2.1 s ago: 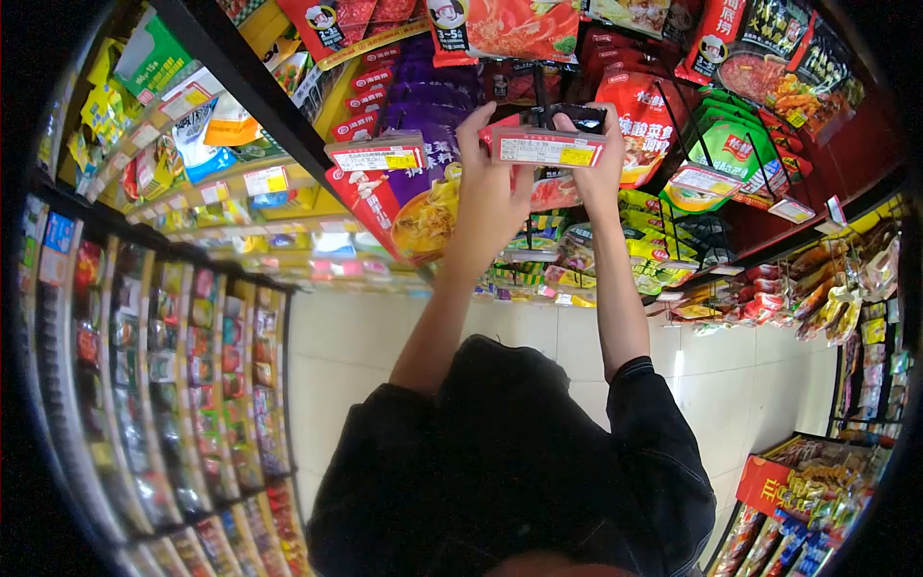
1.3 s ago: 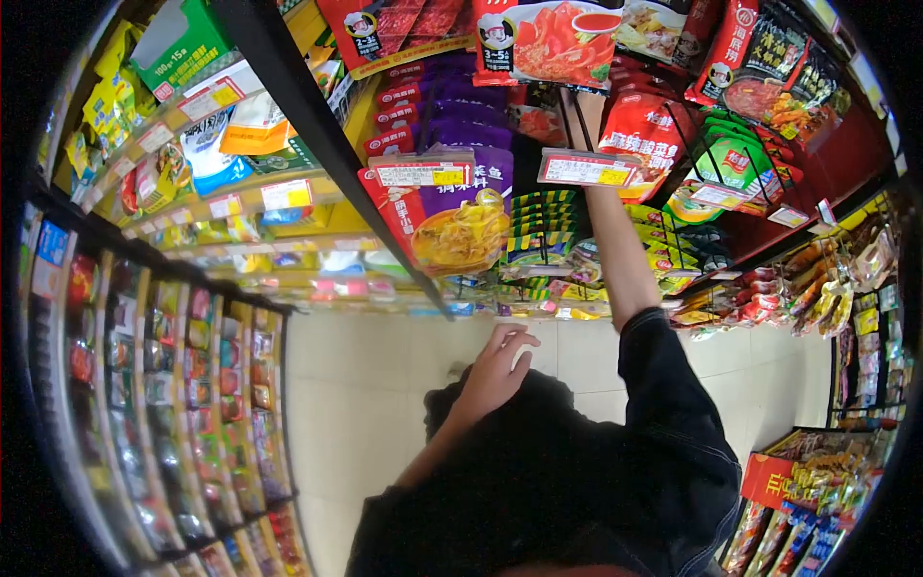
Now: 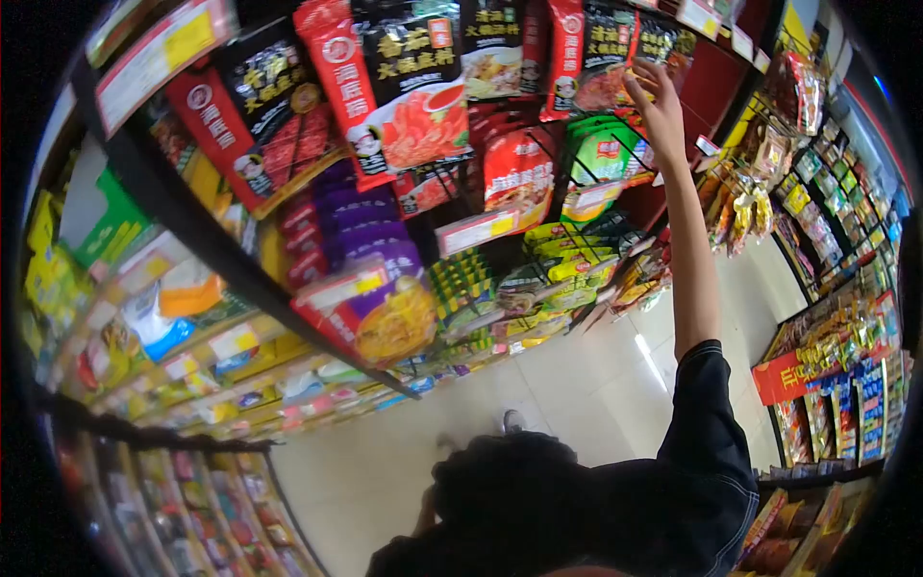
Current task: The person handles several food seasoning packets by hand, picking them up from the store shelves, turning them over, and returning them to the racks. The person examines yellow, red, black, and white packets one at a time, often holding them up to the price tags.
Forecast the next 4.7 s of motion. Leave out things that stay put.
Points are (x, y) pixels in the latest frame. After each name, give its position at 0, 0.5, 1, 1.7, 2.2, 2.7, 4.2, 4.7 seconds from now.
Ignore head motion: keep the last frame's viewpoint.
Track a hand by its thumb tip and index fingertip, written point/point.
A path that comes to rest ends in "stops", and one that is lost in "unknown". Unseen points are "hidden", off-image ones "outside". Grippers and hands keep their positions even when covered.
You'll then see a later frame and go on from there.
black and red spicy oil hot pot base packet: (588, 61) (593, 58) (654, 99) (551, 350) (497, 301) (478, 276) (457, 246) (430, 209)
left hand: (437, 483)/(441, 487) (432, 484)/(436, 486) (427, 477)/(428, 477) (453, 365)/(469, 365) (491, 273)/(473, 261) (458, 232)/(455, 218) (471, 272)/(463, 246) (482, 262)/(464, 231)
right hand: (626, 77)/(633, 61) (605, 59)/(624, 52) (687, 75)/(666, 80) (581, 339)/(568, 325) (525, 288)/(516, 267) (507, 250)/(498, 236) (494, 233)/(495, 228) (462, 204)/(462, 199)

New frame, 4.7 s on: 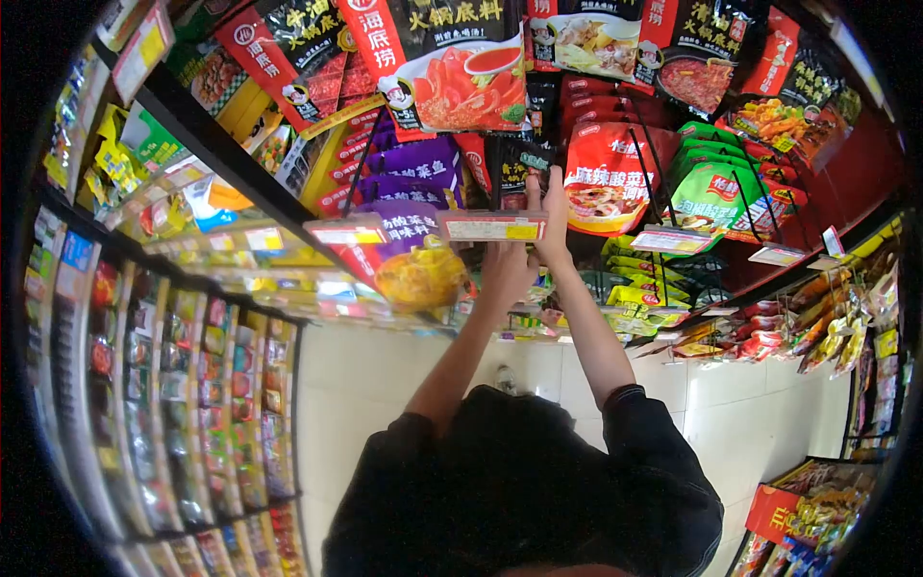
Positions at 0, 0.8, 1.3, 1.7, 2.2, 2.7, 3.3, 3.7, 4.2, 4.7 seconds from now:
black and red spicy oil hot pot base packet: (508, 173) (506, 153) (513, 153) (517, 154) stops
black and red clear soup packet with white bowl picture: (584, 32) (584, 32) (584, 32) (607, 49) (796, 190) (846, 213) (585, 358) (539, 304) (521, 274) (527, 264)
left hand: (534, 251)/(525, 211) (530, 199)/(508, 154) (516, 205)/(503, 171) (527, 201)/(507, 165) (526, 204)/(511, 169) (527, 223)/(518, 199) (527, 265)/(551, 273) (507, 262)/(501, 253) (473, 229)/(466, 223) (486, 220)/(486, 202)
right hand: (531, 183)/(536, 177) (708, 142)/(696, 118) (613, 22)/(631, 7) (647, 20)/(643, 17) (837, 113)/(821, 98) (812, 146)/(796, 113) (627, 349)/(623, 330) (572, 311)/(572, 293) (555, 269)/(555, 250) (557, 264)/(557, 249)

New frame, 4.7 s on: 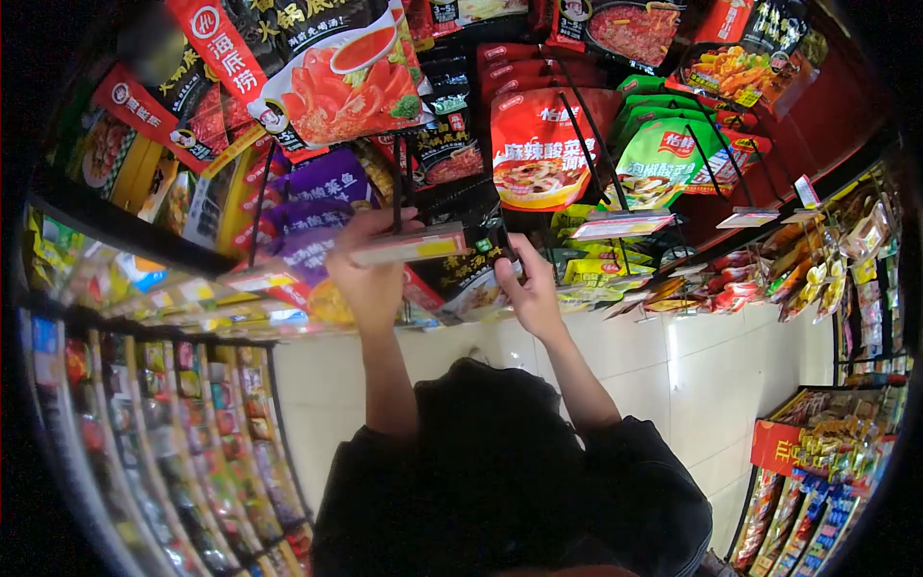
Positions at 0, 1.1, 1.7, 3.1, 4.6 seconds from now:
black and red clear soup packet with white bowl picture: (461, 267) (451, 209) (427, 170) (443, 152) (431, 159)
black and red stir-fry seasoning packet with orange dish picture: (746, 50) (746, 50) (746, 50) hidden (836, 127)
left hand: (401, 232)/(398, 212) (426, 267)/(385, 232) (514, 346)/(519, 311) (478, 201)/(484, 183) (444, 253)/(431, 228)
right hand: (494, 262)/(493, 243) (479, 224)/(483, 208) (454, 179)/(470, 165) (610, 331)/(599, 323) (865, 128)/(849, 107)

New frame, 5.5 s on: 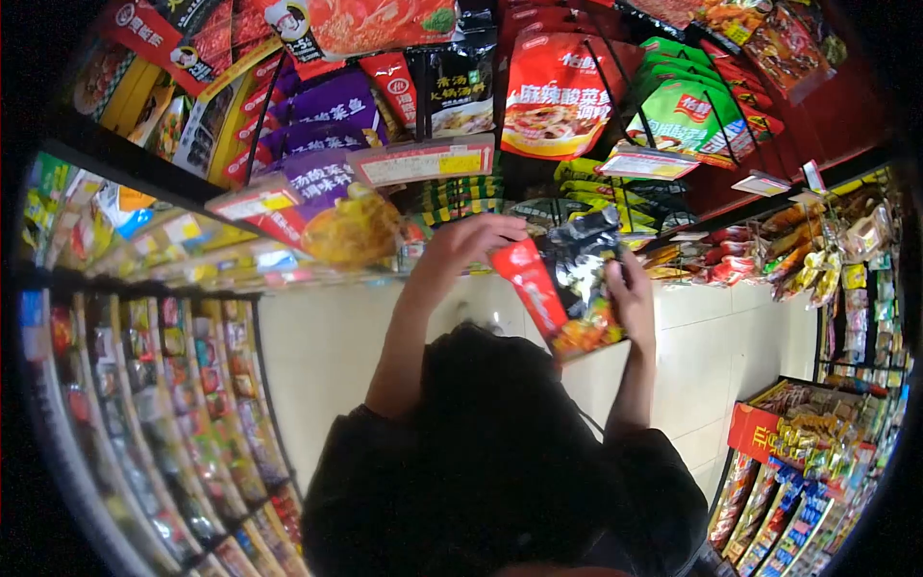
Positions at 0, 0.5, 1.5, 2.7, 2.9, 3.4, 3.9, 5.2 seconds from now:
black and red stir-fry seasoning packet with orange dish picture: (570, 286) (476, 229) (471, 201) (446, 92) (445, 99) (455, 91) stops
dark brown and orange hot pot packet with gold print: (786, 50) (786, 50) (786, 50) (786, 50) (786, 50) (786, 50) (796, 43) (860, 237)
left hand: (494, 234)/(512, 224) (430, 181)/(413, 160) (420, 161)/(395, 143) (474, 241)/(468, 193) (476, 249)/(479, 206) (498, 300)/(505, 283) (495, 308)/(504, 298) (511, 308)/(515, 303)
right hand: (608, 264)/(604, 252) (514, 199)/(512, 187) (506, 179)/(504, 169) (480, 83)/(482, 82) (475, 91)/(480, 83) (670, 332)/(658, 325) (815, 59)/(823, 71) (883, 215)/(872, 197)

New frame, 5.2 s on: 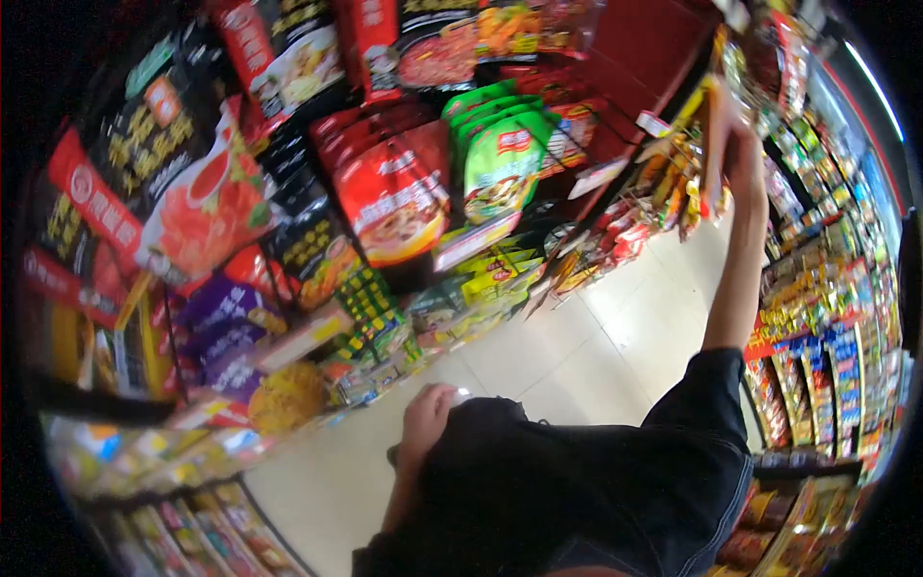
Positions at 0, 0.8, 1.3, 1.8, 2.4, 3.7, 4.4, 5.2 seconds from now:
dark brown and orange hot pot packet with gold print: (718, 144) (403, 339) (364, 333) (368, 346) (356, 333) (332, 292) (301, 265) (301, 265)
left hand: (448, 396)/(449, 389) (348, 351)/(333, 339) (306, 333)/(292, 323) (314, 335)/(305, 329) (298, 333)/(287, 318) (285, 280)/(281, 270) (421, 390)/(432, 394) (329, 472)/(335, 464)
right hand: (732, 107)/(714, 100) (429, 328)/(429, 325) (383, 323)/(383, 314) (394, 334)/(393, 327) (380, 327)/(376, 315) (357, 283)/(356, 265) (465, 299)/(462, 287) (586, 161)/(572, 159)

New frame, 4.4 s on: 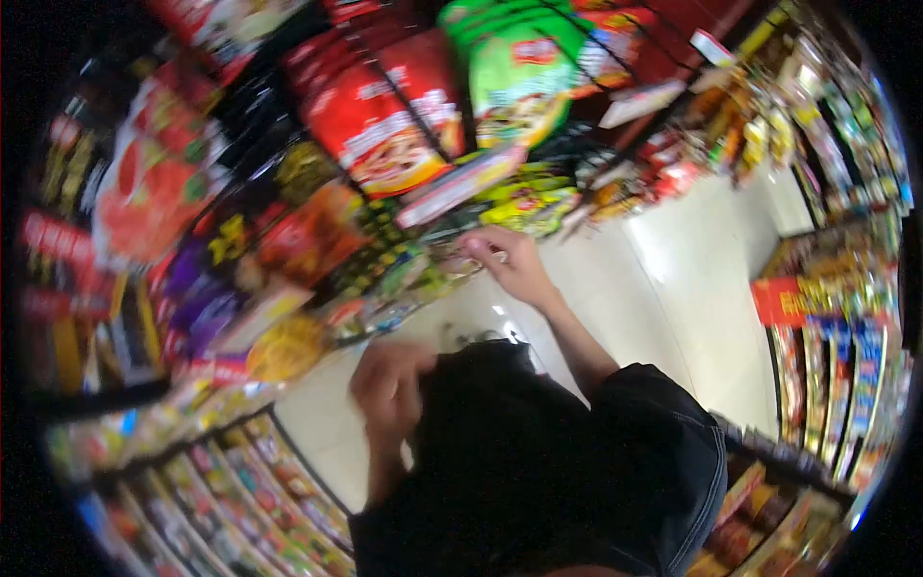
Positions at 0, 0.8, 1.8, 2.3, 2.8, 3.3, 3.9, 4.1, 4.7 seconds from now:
red and white Sanwu hot pot packet: (610, 50) (608, 72) (684, 162) (642, 219) (475, 295) (365, 372) (309, 357) (317, 346) (290, 323)
left hand: (409, 358)/(422, 361) (302, 455)/(309, 445) (296, 445)/(295, 427) (287, 444)/(286, 423) (348, 363)/(348, 348) (343, 348)/(337, 337) (276, 314)/(270, 294) (293, 303)/(284, 289) (257, 289)/(243, 276)
right hand: (475, 240)/(472, 225) (628, 82)/(613, 79) (696, 176)/(686, 156) (676, 242)/(670, 222) (539, 306)/(541, 286) (480, 356)/(461, 320) (325, 295)/(323, 280) (336, 287)/(333, 270) (302, 266)/(296, 252)

